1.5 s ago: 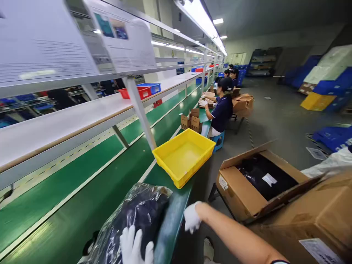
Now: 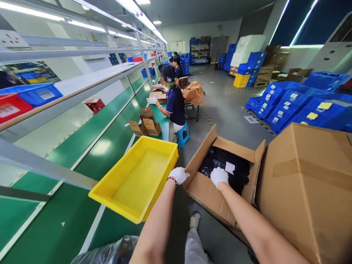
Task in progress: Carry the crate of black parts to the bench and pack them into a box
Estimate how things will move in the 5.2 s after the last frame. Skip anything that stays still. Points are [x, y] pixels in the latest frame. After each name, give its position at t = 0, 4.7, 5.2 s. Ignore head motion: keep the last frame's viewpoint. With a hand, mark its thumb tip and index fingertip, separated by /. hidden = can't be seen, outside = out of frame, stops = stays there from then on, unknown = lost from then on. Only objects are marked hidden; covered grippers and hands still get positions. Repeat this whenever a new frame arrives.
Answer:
open cardboard box: [223, 178] outside outside
bunch of black strap parts: hidden [201, 221] [199, 237]
right hand: [214, 172]/[215, 173] [227, 208]/[224, 198] [223, 204]/[223, 200]

